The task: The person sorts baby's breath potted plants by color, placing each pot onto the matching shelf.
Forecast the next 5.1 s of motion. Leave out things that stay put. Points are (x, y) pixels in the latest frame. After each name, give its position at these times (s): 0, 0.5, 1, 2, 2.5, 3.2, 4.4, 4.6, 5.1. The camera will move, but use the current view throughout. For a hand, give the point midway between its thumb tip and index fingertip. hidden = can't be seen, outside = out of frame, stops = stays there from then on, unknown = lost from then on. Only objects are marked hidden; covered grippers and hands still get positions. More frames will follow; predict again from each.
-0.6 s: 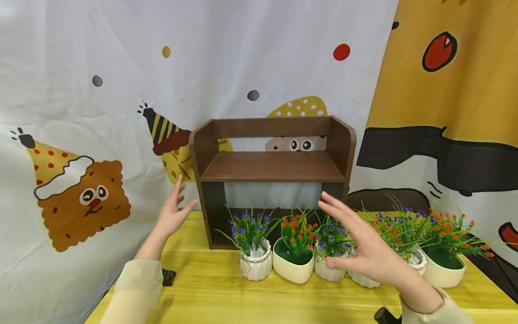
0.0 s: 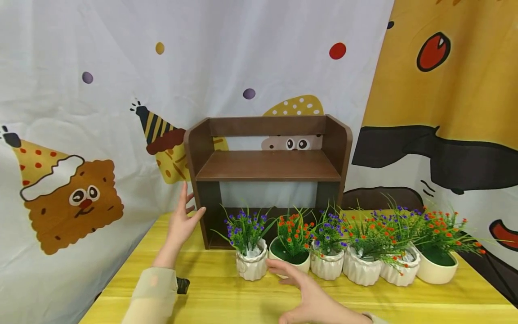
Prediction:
right hand: (274, 286) (262, 274) (261, 269) (259, 264) (256, 263) (251, 250) (242, 251) stops

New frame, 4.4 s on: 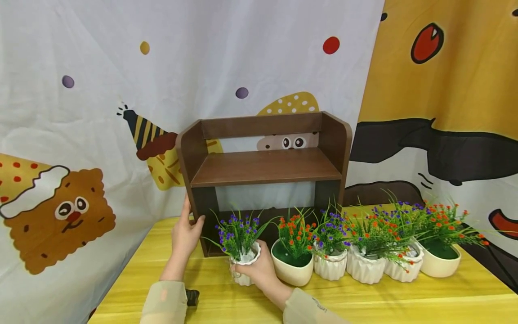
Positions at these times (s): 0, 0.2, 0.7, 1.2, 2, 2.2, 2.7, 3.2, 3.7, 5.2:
purple flowers in white ribbed pot: (244, 257) (244, 257) (242, 257) (239, 255) (246, 223) (250, 210) (259, 181) (265, 159) (262, 141) (235, 129)
right hand: (243, 256) (243, 256) (242, 255) (237, 253) (249, 219) (250, 207) (261, 178) (266, 154) (261, 134) (237, 122)

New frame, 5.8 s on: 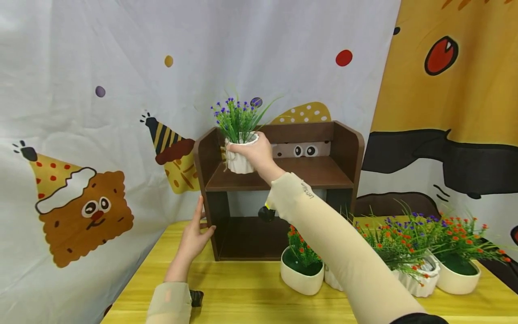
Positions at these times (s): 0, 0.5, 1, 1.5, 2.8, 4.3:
purple flowers in white ribbed pot: (240, 144) (237, 148) (230, 154) stops
right hand: (242, 138) (237, 142) (231, 148) (231, 150) (249, 178) (324, 286)

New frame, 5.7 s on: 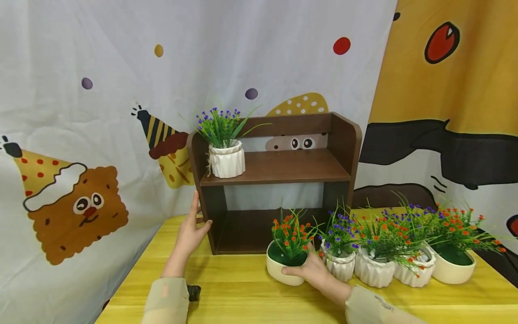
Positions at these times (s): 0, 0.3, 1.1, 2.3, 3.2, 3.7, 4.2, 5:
orange flowers in smooth cream pot: (288, 256) (288, 256) (284, 250) (281, 236) (262, 254) (252, 248) (249, 241) (239, 230)
right hand: (297, 256) (294, 256) (289, 252) (287, 239) (269, 256) (258, 246) (253, 238) (240, 228)

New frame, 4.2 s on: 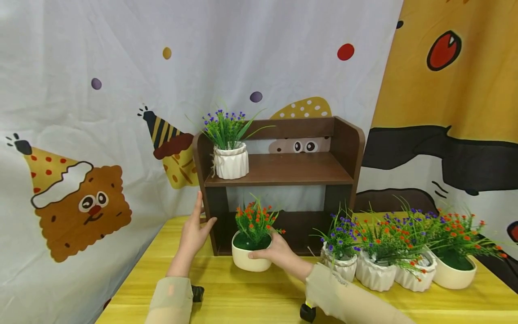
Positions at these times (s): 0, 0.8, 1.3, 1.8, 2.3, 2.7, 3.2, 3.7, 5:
orange flowers in smooth cream pot: (253, 242) (242, 231) (242, 226) (240, 224) stops
right hand: (256, 239) (242, 229) (241, 224) (242, 222) (238, 223) (237, 223) (240, 223) (251, 225) (347, 285)

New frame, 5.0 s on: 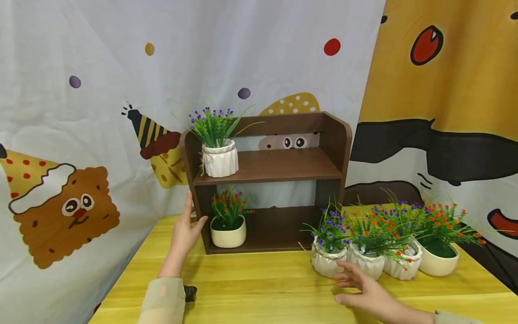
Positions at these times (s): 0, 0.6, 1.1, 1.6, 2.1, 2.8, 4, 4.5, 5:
purple flowers in white ribbed pot: (329, 249) (329, 249) (326, 251) (323, 250) (323, 251) (321, 251) (307, 245) (304, 239) (302, 234)
right hand: (337, 278) (343, 272) (338, 265) (333, 260) (325, 253) (321, 250) (306, 241) (302, 234) (301, 231)

